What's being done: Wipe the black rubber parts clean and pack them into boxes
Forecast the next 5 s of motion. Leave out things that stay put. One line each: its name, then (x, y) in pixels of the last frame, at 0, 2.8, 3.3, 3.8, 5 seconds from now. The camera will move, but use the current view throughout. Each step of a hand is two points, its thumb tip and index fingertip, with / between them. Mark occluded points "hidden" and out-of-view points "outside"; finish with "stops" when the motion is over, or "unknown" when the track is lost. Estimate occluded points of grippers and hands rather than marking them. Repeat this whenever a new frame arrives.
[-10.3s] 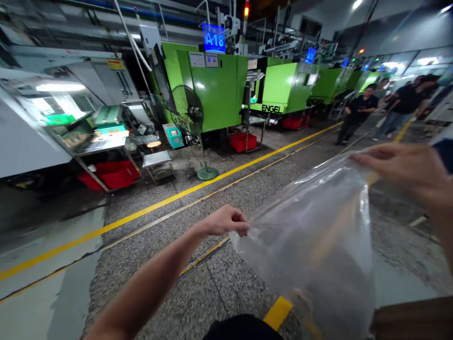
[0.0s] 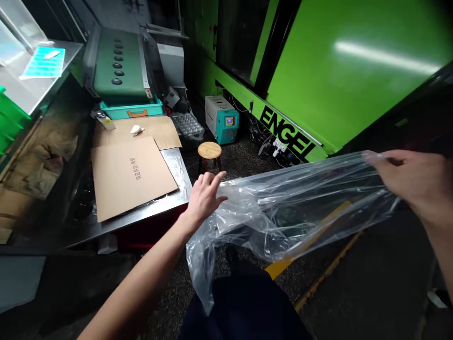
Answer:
clear plastic bag: (276, 212) (231, 189) (227, 190) hidden (229, 196)
left hand: (222, 197)/(222, 174) (206, 190)/(201, 192) (206, 196)/(204, 196) unknown
right hand: (367, 155)/(378, 157) (245, 188)/(245, 189) (247, 184)/(245, 185) (258, 185)/(259, 185) (243, 177)/(242, 176)

